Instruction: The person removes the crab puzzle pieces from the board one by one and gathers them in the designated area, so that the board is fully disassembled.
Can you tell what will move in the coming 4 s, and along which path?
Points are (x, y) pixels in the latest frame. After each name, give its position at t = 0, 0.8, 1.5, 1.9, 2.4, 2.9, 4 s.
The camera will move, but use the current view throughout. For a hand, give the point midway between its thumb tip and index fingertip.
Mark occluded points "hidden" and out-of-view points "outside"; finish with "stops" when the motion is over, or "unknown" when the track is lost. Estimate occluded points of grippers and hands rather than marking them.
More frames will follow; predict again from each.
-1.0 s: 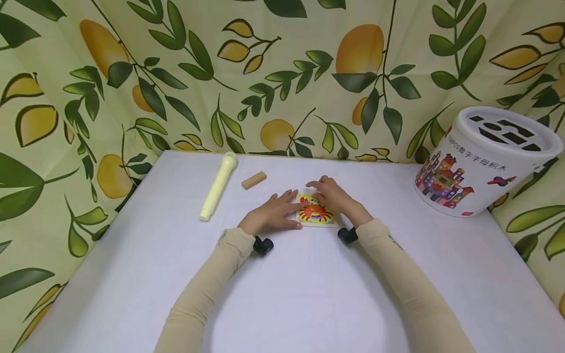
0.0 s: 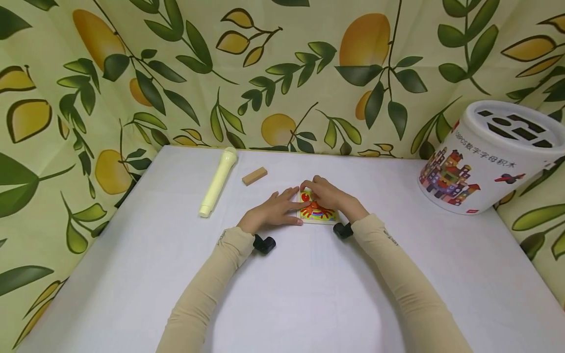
puzzle piece with open crab claw: (305, 197) (306, 197) (305, 196) (307, 196) (319, 193) (350, 194) (348, 198)
right hand: (309, 194) (309, 194) (310, 193) (311, 192) (325, 186) (356, 188) (352, 187)

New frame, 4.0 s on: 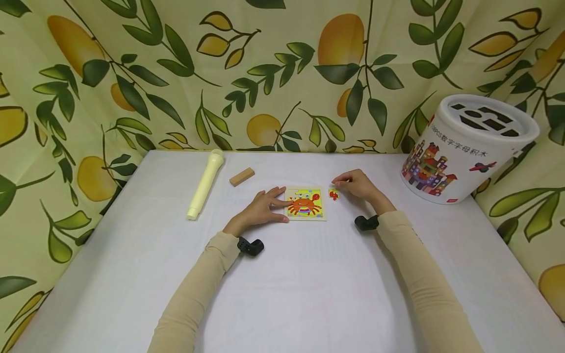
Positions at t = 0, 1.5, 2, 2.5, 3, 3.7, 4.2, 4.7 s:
puzzle piece with crab eyes: (305, 193) (302, 194) (302, 193) (305, 190) (330, 189) (350, 192) (350, 192) hidden
right hand: (338, 184) (303, 191) (305, 187) (307, 184) (334, 183) (355, 186) (356, 187) (336, 186)

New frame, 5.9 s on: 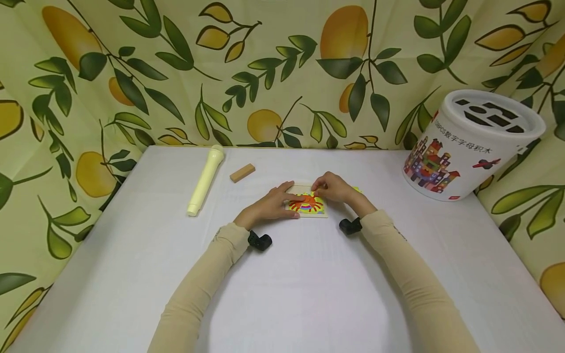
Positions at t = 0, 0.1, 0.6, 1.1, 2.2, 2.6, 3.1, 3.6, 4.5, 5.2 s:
puzzle piece with round crab claw: (318, 192) (318, 192) (317, 191) (318, 191) (373, 193) stops
right hand: (317, 193) (316, 193) (320, 187) (322, 183) (377, 185) (377, 183) (316, 186) (302, 194) stops

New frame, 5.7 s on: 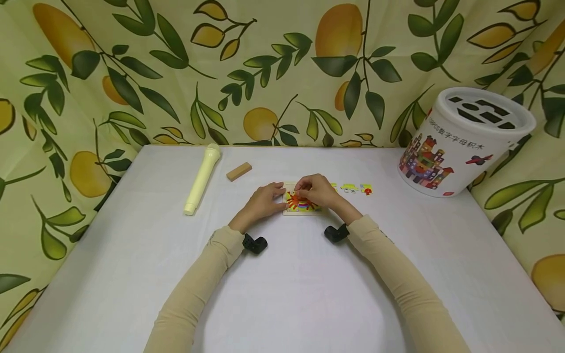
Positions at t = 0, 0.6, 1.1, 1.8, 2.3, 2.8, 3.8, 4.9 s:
puzzle edge piece with crab legs: (292, 197) (294, 196) (298, 189) (336, 201) (335, 200) hidden hidden (334, 201)
orange crab body puzzle piece: (302, 199) (302, 199) (302, 199) (302, 199) (302, 199) (303, 196) (304, 194) (349, 201)
right hand: (298, 193) (297, 193) (306, 183) (346, 198) (342, 195) (305, 189) (308, 188) (357, 194)

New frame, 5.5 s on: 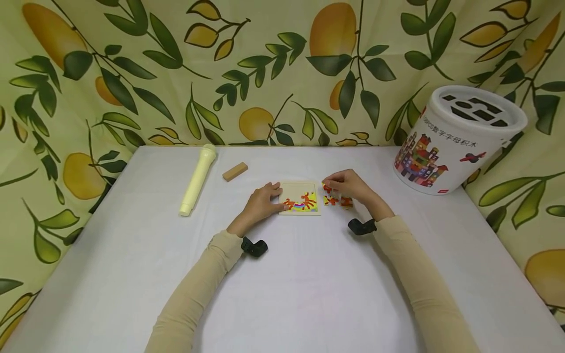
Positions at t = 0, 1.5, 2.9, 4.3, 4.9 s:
puzzle edge piece with crab legs: (311, 197) (310, 197) (311, 198) (363, 200) (367, 201)
left hand: (287, 198) (290, 200) (299, 200) (298, 200) (294, 198)
right hand: (327, 184) (313, 191) (313, 191) (371, 194) (374, 193)

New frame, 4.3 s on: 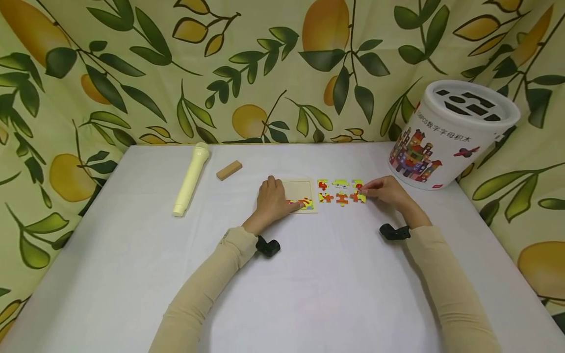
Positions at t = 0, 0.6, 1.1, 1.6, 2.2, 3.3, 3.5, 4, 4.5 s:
puzzle corner piece with crab legs: hidden hidden (282, 204) (282, 204) (282, 203) (316, 205) (323, 210) stops
left hand: (293, 198) (289, 197) (281, 201) (282, 203) unknown
right hand: (366, 191) (369, 190) (302, 192) (287, 199) (287, 197) (324, 197) (331, 203) (333, 206) (305, 192)

